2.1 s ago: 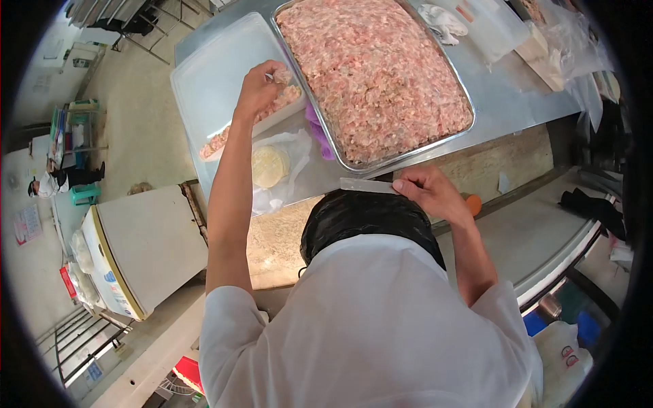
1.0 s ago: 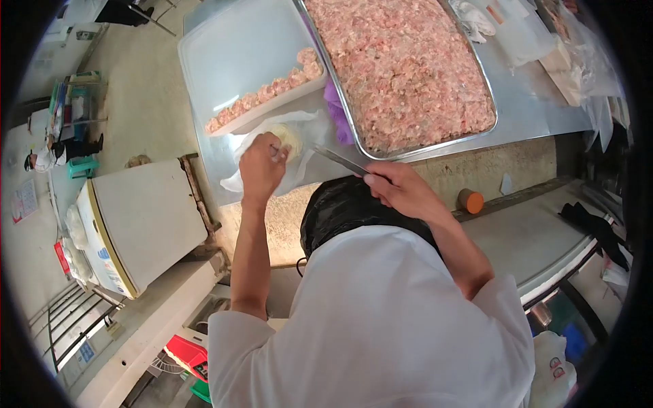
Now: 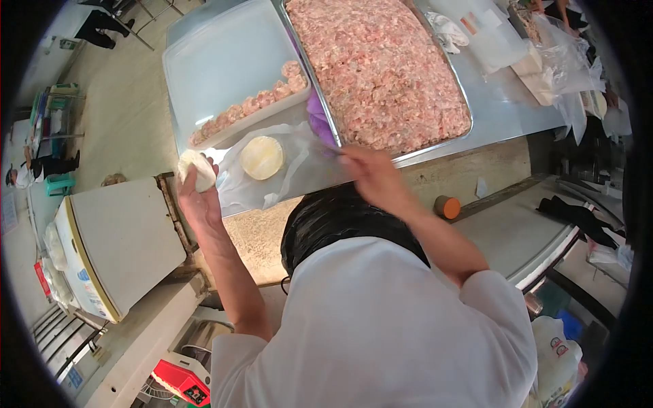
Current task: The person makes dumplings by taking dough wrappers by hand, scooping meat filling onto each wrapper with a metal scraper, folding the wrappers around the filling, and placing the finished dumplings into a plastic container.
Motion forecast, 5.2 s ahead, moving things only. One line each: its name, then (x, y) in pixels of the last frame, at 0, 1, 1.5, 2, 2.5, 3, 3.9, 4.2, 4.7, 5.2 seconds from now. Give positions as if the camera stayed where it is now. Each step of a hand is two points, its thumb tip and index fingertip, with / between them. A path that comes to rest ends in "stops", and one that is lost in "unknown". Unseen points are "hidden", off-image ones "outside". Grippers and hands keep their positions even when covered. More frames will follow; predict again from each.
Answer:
metal scraper: (335, 150) (434, 151) (418, 155) (380, 160) (419, 150) (398, 155) (372, 154) (397, 176) (381, 179) (405, 155)
round dumpling wrapper: (197, 169) (301, 175) (306, 159) (341, 137) (310, 148) (310, 162) (328, 146) (361, 192) (352, 185) (360, 166)
left hand: (191, 166)/(193, 154) (289, 169)/(296, 152) (292, 152)/(305, 135) (307, 130)/(337, 119) (278, 140)/(308, 129) (278, 152)/(307, 141) (298, 128)/(320, 119) (378, 223)/(379, 184) (380, 197)/(368, 183) (390, 192)/(375, 149)
right hand: (346, 161)/(338, 155) (454, 159)/(454, 160) (429, 156)/(431, 159) (403, 180)/(397, 158) (444, 156)/(438, 153) (418, 156)/(416, 156) (395, 167)/(390, 151) (419, 163)/(425, 160) (407, 170)/(415, 172) (433, 150)/(441, 158)

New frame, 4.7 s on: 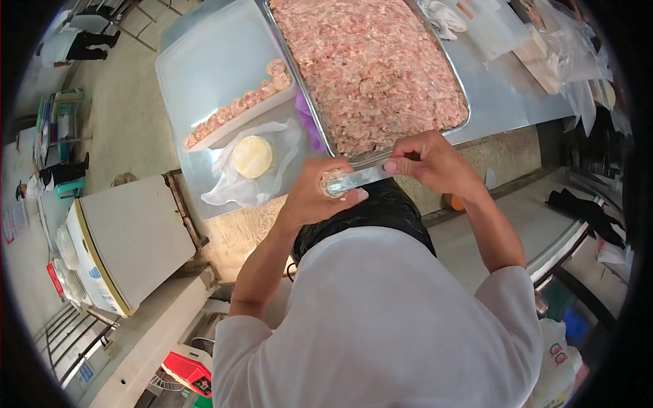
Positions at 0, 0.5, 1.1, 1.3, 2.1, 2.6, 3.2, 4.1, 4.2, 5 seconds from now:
metal scraper: (363, 176) (390, 151) (379, 170) (364, 170) (358, 166) (358, 160) (363, 155) (388, 169) (385, 167) (319, 157)
round dumpling wrapper: (334, 184) (340, 164) (328, 181) (332, 178) (326, 176) (329, 170) (318, 160) (267, 54) stops
left hand: (362, 195)/(351, 180) (371, 191)/(356, 146) (354, 187)/(347, 178) (364, 183)/(354, 169) (356, 177)/(344, 172) (353, 175)/(341, 169) (344, 174)/(335, 147) (265, 67)/(272, 43) (263, 63)/(268, 36) (212, 157)/(215, 152)
right hand: (390, 167)/(400, 168) (419, 145)/(430, 153) (405, 159)/(418, 164) (391, 161)/(406, 167) (386, 157)/(403, 163) (386, 150)/(403, 156) (388, 148)/(404, 156) (407, 172)/(409, 179) (406, 173)/(408, 174) (350, 171)/(337, 162)

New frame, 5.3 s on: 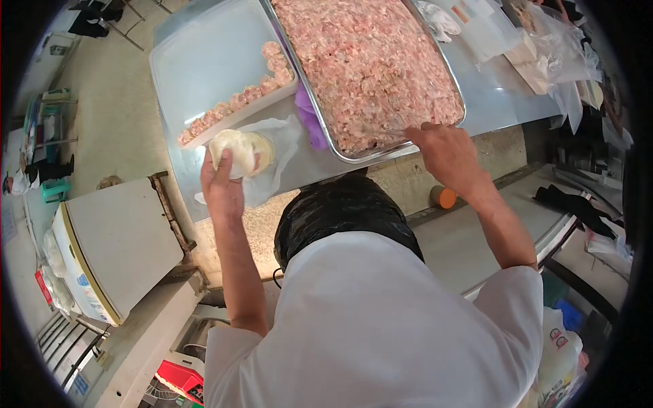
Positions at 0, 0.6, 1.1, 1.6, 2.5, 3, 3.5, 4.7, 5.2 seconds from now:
metal scraper: (394, 133) (378, 148) (350, 141) (369, 138) (366, 134) (398, 144) (394, 166) (390, 157) (393, 150)
round dumpling wrapper: (233, 152) (271, 170) (331, 124) (332, 114) (344, 115) (347, 147) (353, 181) (353, 171) (345, 163)
left hand: (225, 151)/(224, 138) (264, 167)/(271, 149) (304, 114)/(330, 99) (309, 94)/(328, 89) (317, 93)/(337, 91) (341, 140)/(341, 130) (376, 196)/(363, 180) (374, 177)/(363, 169) (372, 175)/(362, 151)
right hand: (428, 145)/(415, 140) (399, 155)/(395, 154) (376, 168)/(369, 149) (395, 163)/(389, 144) (398, 159)/(389, 137) (430, 145)/(429, 139) (422, 155)/(436, 156) (418, 152)/(431, 160) (419, 146)/(433, 156)

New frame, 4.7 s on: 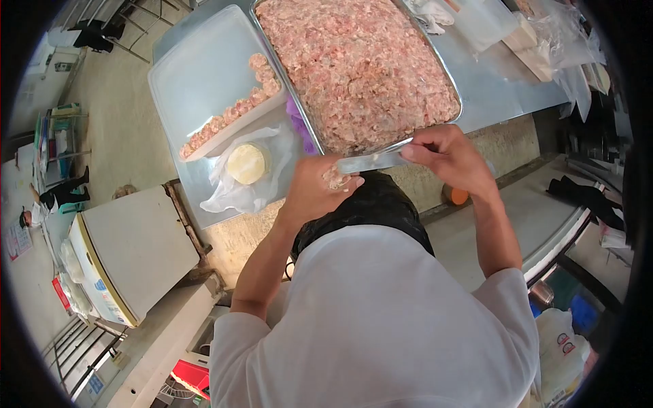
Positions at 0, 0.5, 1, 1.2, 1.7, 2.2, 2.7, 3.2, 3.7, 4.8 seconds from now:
metal scraper: (373, 161) (378, 154) (368, 166) (355, 170) (345, 159) (375, 163) (378, 176) (368, 163) (321, 171) (262, 148)
round dumpling wrapper: (338, 177) (329, 170) (325, 177) (325, 178) (319, 168) (238, 77) (251, 49) stops
left hand: (359, 182)/(348, 175) (357, 180)/(346, 156) (349, 180)/(338, 174) (354, 183)/(342, 172) (346, 175)/(332, 164) (245, 89)/(239, 63) (247, 59)/(251, 40) (221, 89)/(216, 70) (257, 165)/(244, 164) (253, 176)/(243, 169)
right hand: (401, 154)/(417, 161) (404, 148)/(420, 157) (394, 154)/(409, 158) (385, 156)/(399, 161) (376, 150)/(394, 158) (399, 161)/(409, 175) (400, 175)/(409, 188) (390, 181)/(387, 171) (346, 180)/(353, 184) (268, 167)/(275, 176)

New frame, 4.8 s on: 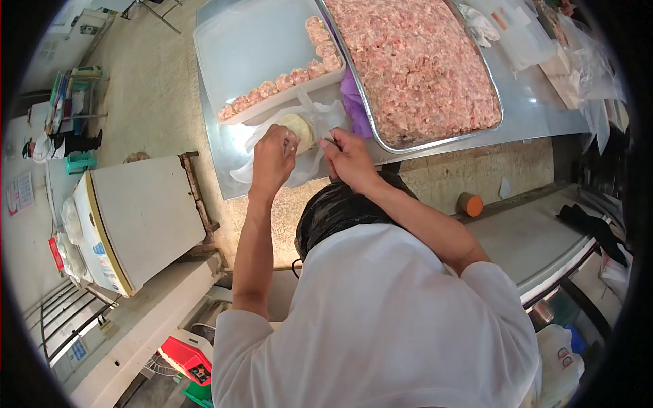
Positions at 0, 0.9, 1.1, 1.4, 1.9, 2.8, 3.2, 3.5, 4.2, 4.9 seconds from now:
metal scraper: (316, 120) (307, 112) (317, 106) (322, 116) (303, 119) (312, 107) (316, 107) (316, 106) (492, 116) (473, 135)
round dumpling wrapper: (295, 133) (256, 128) (291, 135) (294, 133) (292, 136) (281, 136) (280, 134) (286, 134) (305, 131) (385, 117)
left hand: (299, 149)/(291, 138) (241, 126)/(249, 125) (263, 132)/(264, 129) (296, 148)/(290, 142) (284, 141)/(285, 139) (221, 126)/(229, 123) (270, 136)/(261, 128) (278, 134)/(274, 128) (297, 121)/(307, 113) (375, 101)/(387, 95)
right hand: (320, 140)/(325, 150) (306, 138)/(310, 137) (315, 132)/(324, 134) (318, 138)/(322, 139) (306, 143)/(306, 142) (317, 135)/(325, 140) (320, 135)/(327, 138) (319, 134)/(326, 137) (512, 138)/(508, 132) (483, 152)/(477, 145)

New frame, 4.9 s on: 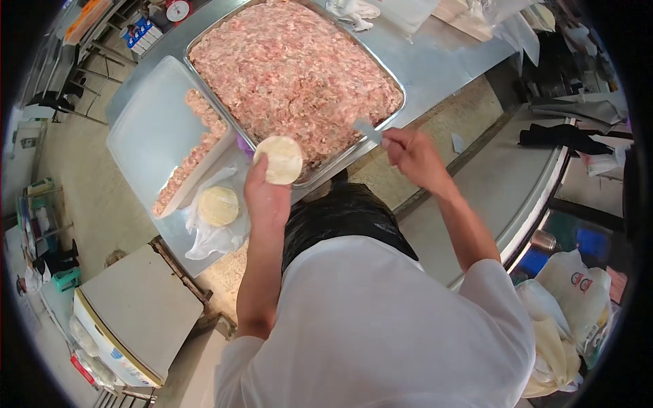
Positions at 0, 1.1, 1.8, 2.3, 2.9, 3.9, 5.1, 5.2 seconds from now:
metal scraper: (371, 133) (379, 128) (306, 167) (375, 118) (364, 117) (342, 147) (345, 127) (326, 156)
round dumpling wrapper: (278, 160) (288, 151) (277, 157) (262, 164) (268, 163) (272, 158) (274, 150) (281, 149)
left hand: (260, 153)/(272, 139) (263, 146)/(287, 133) (249, 150)/(267, 135) (232, 160)/(255, 145) (238, 159)/(262, 145) (240, 151)/(258, 136) (244, 139)/(256, 126) (253, 137)/(264, 122)
right hand: (388, 146)/(380, 140) (399, 135)/(392, 132) (349, 178)/(331, 161) (408, 129)/(394, 124) (393, 126)/(379, 119) (370, 158)/(358, 146) (384, 146)/(365, 129) (364, 170)/(341, 151)

